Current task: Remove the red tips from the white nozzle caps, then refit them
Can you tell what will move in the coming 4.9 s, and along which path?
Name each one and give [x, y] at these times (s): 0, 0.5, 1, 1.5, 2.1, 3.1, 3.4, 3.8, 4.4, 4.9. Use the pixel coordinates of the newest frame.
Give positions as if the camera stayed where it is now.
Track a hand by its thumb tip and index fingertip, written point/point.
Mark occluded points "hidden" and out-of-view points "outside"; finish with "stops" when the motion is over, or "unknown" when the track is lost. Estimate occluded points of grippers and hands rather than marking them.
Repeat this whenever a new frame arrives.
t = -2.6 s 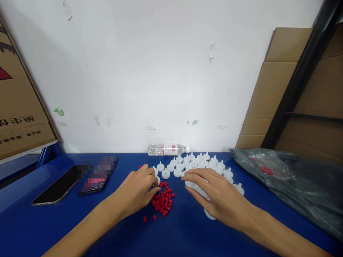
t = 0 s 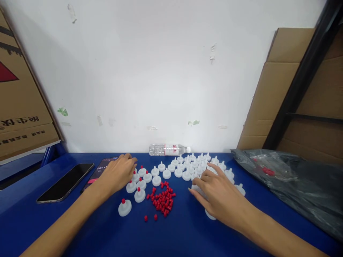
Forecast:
white nozzle cap: [148, 177] [134, 172] stops
white nozzle cap: [196, 189] [191, 185] [192, 193] [191, 191] [187, 189] [183, 179] [148, 158] [147, 163] [150, 167] [149, 167]
white nozzle cap: [211, 214] [211, 214] [211, 214] [211, 214] [211, 214] [211, 214] [211, 214] [211, 214] [211, 214] [207, 208]
small red tip: [145, 172] [133, 166] stops
small red tip: hidden hidden hidden hidden [175, 188] [175, 180] hidden hidden hidden hidden
left hand: [134, 163]/[135, 166] [160, 183]/[165, 185] [162, 186]/[164, 188] [161, 186]/[165, 188] [170, 189]/[174, 191] [173, 182]/[179, 184] [141, 159]/[144, 158] [137, 162]/[147, 161] [148, 163]/[153, 163] [149, 164]/[154, 163]
right hand: [193, 187]/[197, 190] [192, 192]/[192, 192] [188, 199]/[188, 194] [190, 194]/[187, 192] [191, 196]/[183, 186] [191, 192]/[185, 185] [196, 178]/[192, 179] [196, 178]/[192, 180] [196, 190]/[205, 192] [205, 217]/[207, 211]

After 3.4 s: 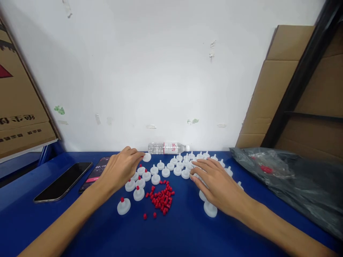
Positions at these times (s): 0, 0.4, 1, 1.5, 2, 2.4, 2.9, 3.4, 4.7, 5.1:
white nozzle cap: [147, 157] [146, 161] [149, 165] stops
white nozzle cap: [211, 209] [211, 209] [211, 209] [207, 206] [192, 196] [193, 190] [195, 190] [196, 189] [189, 195] [135, 174]
small red tip: hidden hidden hidden hidden hidden hidden [169, 183] [180, 185] [178, 190] [131, 163]
left hand: [140, 157]/[143, 157] [136, 161]/[146, 160] [147, 162]/[152, 162] [148, 162]/[154, 161] [169, 186]/[172, 190] [175, 196]/[175, 200] [173, 194]/[174, 198] [181, 188]/[182, 187] [178, 190]/[180, 199] [137, 164]/[125, 174]
right hand: [196, 177]/[191, 177] [195, 176]/[191, 178] [195, 188]/[205, 190] [204, 215]/[207, 209] [193, 203]/[194, 195] [193, 195]/[190, 187] [193, 194]/[190, 185] [191, 191]/[190, 183] [188, 204]/[179, 182] [196, 180]/[195, 183]

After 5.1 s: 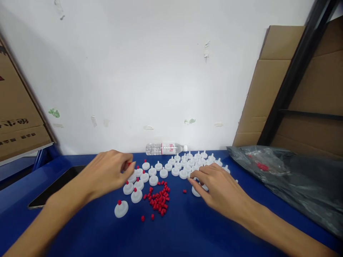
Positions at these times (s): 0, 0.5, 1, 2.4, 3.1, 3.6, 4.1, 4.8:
white nozzle cap: [131, 176] [119, 201] stops
white nozzle cap: [197, 191] [197, 189] [194, 184] [186, 185] [184, 191] [172, 170] [135, 161] hidden
small red tip: [128, 165] hidden hidden [118, 193] stops
left hand: [133, 166]/[122, 176] [122, 189]/[117, 192] [126, 182]/[116, 189] [169, 188]/[176, 186] [173, 193]/[174, 195] [162, 171]/[163, 176] [130, 158]/[131, 159] [144, 159]/[138, 138]
right hand: [193, 180]/[192, 183] [195, 192]/[199, 187] [194, 185]/[198, 185] [185, 192]/[180, 179] [183, 200]/[177, 183] [184, 192]/[179, 170] [191, 179]/[189, 174] [190, 186]/[186, 154]

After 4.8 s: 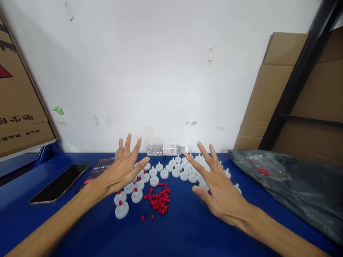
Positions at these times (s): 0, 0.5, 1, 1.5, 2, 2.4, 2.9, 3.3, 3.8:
white nozzle cap: [154, 181] [154, 181] [157, 174] [186, 193] [187, 190] [187, 191] [188, 192] [187, 194] [183, 202]
small red tip: hidden hidden hidden hidden hidden hidden [178, 186] [177, 189] [176, 198]
left hand: [146, 159]/[140, 138] [154, 169]/[154, 166] [157, 171]/[156, 173] [176, 189]/[178, 189] [157, 182]/[162, 185] [160, 181]/[161, 185] [177, 185]/[183, 185] [176, 188]/[183, 192] [172, 197]/[174, 209]
right hand: [191, 187]/[188, 156] [185, 197]/[186, 158] [188, 190]/[180, 175] [182, 200]/[179, 190] [185, 195]/[182, 188] [185, 195]/[183, 189] [184, 198]/[182, 189] [185, 201]/[184, 192] [183, 210]/[186, 210]

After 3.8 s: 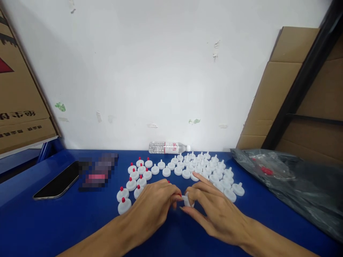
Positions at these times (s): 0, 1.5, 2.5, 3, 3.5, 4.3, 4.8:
white nozzle cap: [187, 200] hidden hidden hidden hidden [125, 176] [125, 176]
white nozzle cap: hidden [187, 183] [187, 187] [192, 191] [190, 186] [188, 185] [188, 193]
small red tip: [180, 196] hidden [123, 171] stops
small red tip: hidden hidden hidden hidden hidden [178, 182] [179, 190]
left hand: [175, 195]/[178, 206] [128, 163]/[131, 165] [153, 181]/[150, 188] [154, 181]/[151, 186] [157, 175]/[157, 179] [178, 183]/[181, 183] [177, 189]/[178, 200]
right hand: [187, 208]/[190, 208] [188, 191]/[182, 184] [189, 192]/[179, 186] [188, 195]/[185, 191] [190, 192]/[182, 186] [194, 193]/[186, 188] [204, 203]/[190, 206]

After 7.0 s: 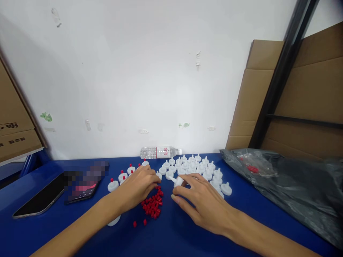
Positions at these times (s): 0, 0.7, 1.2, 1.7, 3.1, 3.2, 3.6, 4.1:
white nozzle cap: [178, 183] [180, 182] [179, 188] [178, 190] [151, 166] [153, 168] hidden hidden
white nozzle cap: [159, 176] [159, 176] [159, 176] [159, 176] [159, 176] [159, 176] [158, 178] [177, 184]
small red tip: hidden [162, 185] [169, 190] hidden hidden hidden hidden hidden
left hand: [156, 183]/[161, 187] [159, 185]/[166, 184] [167, 189]/[174, 190] [168, 192]/[176, 195] [153, 161]/[149, 161] [155, 162]/[153, 158] [160, 172]/[158, 174] [171, 177]/[172, 182]
right hand: [176, 198]/[175, 200] [180, 195]/[178, 198] [181, 199]/[178, 204] [180, 200]/[178, 206] [176, 204]/[162, 191] [177, 202]/[163, 191] [180, 194]/[170, 188] [178, 191]/[174, 177]

